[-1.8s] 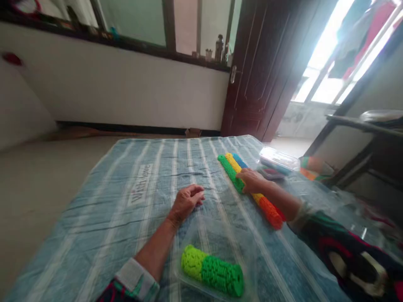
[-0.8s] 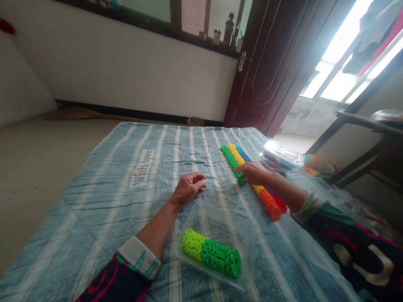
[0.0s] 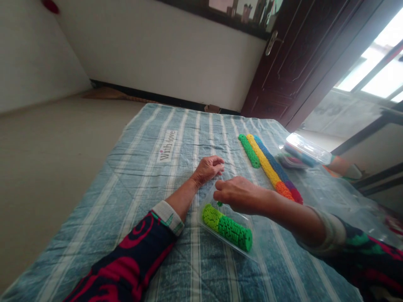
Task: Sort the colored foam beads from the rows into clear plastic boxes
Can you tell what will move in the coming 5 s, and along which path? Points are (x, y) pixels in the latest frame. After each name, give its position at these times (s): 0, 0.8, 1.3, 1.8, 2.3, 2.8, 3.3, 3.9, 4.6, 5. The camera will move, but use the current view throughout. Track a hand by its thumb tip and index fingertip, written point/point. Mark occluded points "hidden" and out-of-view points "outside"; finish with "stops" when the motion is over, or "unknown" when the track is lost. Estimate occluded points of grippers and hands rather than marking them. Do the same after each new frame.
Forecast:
small stack of green foam beads: hidden hidden hidden (254, 160) (253, 159) (254, 158) (253, 159) (235, 187) (223, 204) (228, 206)
right hand: (224, 195)/(224, 204) (228, 201)/(222, 205) (228, 201)/(220, 205) (258, 165)/(252, 158) (256, 165)/(251, 156) (256, 163)/(253, 157) (258, 160)/(253, 158) (238, 186)/(239, 189) (223, 201)/(224, 206) (236, 195)/(235, 200)

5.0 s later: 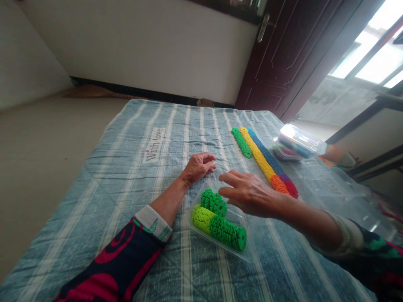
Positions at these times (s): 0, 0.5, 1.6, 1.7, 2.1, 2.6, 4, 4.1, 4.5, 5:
clear plastic box: (223, 220) (223, 220) (220, 220) (222, 217) (225, 198) (225, 194) (225, 186) stops
small stack of green foam beads: (208, 200) (208, 200) (208, 200) (208, 200) (213, 182) (213, 178) (214, 170) stops
small stack of green foam beads: (219, 206) (217, 204) (216, 203) (217, 200) (223, 187) (223, 183) (222, 174) stops
left hand: (216, 164)/(216, 162) (219, 165)/(217, 164) (219, 192)/(221, 188) (220, 188)/(220, 186) (218, 183)/(223, 167) (215, 184)/(222, 165) (216, 178)/(222, 160) stops
right hand: (227, 194)/(227, 199) (223, 195)/(223, 203) (223, 200)/(223, 200) (223, 199)/(223, 197) (230, 187)/(227, 186) (228, 182)/(226, 182) (249, 149)/(241, 145) (248, 151)/(240, 146) (246, 150)/(240, 148) (247, 148)/(239, 150)

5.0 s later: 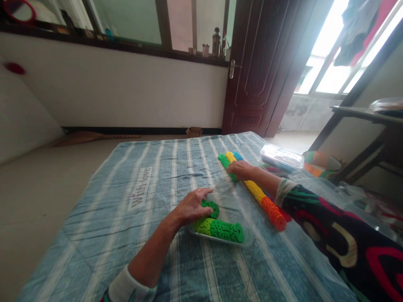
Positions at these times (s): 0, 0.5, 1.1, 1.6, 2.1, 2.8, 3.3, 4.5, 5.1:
small stack of green foam beads: (234, 176) (232, 182) (211, 207) (211, 205) (213, 210) (216, 209) (220, 213) stops
left hand: (211, 212)/(213, 192) (211, 212)/(214, 192) (214, 211)/(215, 193) (215, 217)/(219, 196) (207, 211)/(210, 212) (210, 212)/(215, 209) (211, 212)/(212, 214) (214, 214)/(215, 210) (215, 214)/(216, 210)
right hand: (237, 174)/(231, 176) (233, 185)/(230, 185) (224, 206)/(214, 214) (222, 211)/(212, 211) (224, 209)/(216, 207) (225, 209)/(217, 203) (236, 176)/(232, 175) (234, 176)/(228, 167) (237, 171)/(231, 171)

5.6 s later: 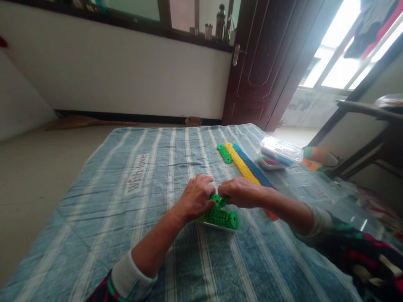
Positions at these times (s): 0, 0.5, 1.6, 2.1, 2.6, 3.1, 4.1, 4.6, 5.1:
small stack of green foam beads: hidden hidden hidden hidden (227, 157) (226, 158) (224, 158) (229, 199) (223, 204)
right hand: (230, 201)/(226, 202) (224, 198)/(217, 200) (223, 199)/(217, 200) (221, 200)/(215, 199) (230, 173)/(231, 177) (229, 163)/(223, 155) (225, 159)/(224, 160) (234, 195)/(229, 201) (230, 201)/(224, 203)

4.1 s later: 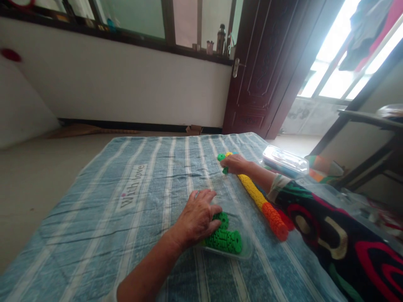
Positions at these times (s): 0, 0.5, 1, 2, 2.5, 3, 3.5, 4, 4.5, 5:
small stack of green foam beads: (225, 169) (232, 216) (225, 221) (226, 215) (228, 218) (228, 214) (228, 219) stops
left hand: (217, 222)/(219, 217) (218, 222)/(222, 213) (218, 225)/(221, 215) (224, 221)/(219, 209) (221, 218)/(225, 220) (227, 221)/(229, 221) (223, 224)/(225, 227) stops
right hand: (227, 169)/(226, 170) (238, 212)/(232, 218) (234, 218)/(226, 220) (231, 218)/(228, 217) (234, 213)/(225, 207) (233, 216)/(224, 213) (231, 168)/(228, 162) (227, 169)/(225, 161) (227, 169)/(224, 160) (225, 165)/(223, 164)

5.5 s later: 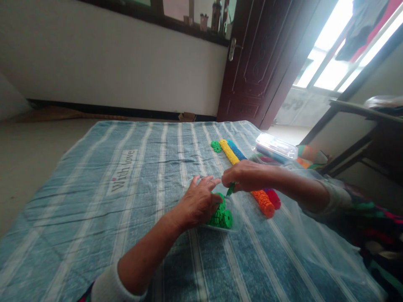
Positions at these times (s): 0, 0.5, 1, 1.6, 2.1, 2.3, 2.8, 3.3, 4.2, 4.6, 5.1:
clear plastic box: (217, 215) (217, 215) (217, 215) (217, 215) (217, 215) (215, 212) (212, 211) (215, 215) (209, 221) (207, 219) (204, 217)
small stack of green foam beads: (230, 188) (227, 203) (226, 201) (227, 200) (227, 199) (225, 204) stops
left hand: (215, 205)/(220, 207) (214, 205)/(222, 202) (214, 204)/(216, 197) (218, 203)/(217, 195) (215, 204)/(218, 198) (213, 199)/(215, 193) (200, 188)/(204, 176) (196, 191)/(200, 185) (197, 194)/(199, 194) stops
right hand: (234, 189)/(233, 192) (228, 195)/(221, 204) (230, 198)/(231, 197) (227, 200)/(224, 199) (227, 199)/(223, 200) (231, 201)/(225, 199) (248, 228)/(241, 219) (239, 235)/(233, 216) (243, 238)/(235, 219) (231, 161)/(229, 159) (217, 154)/(216, 148)

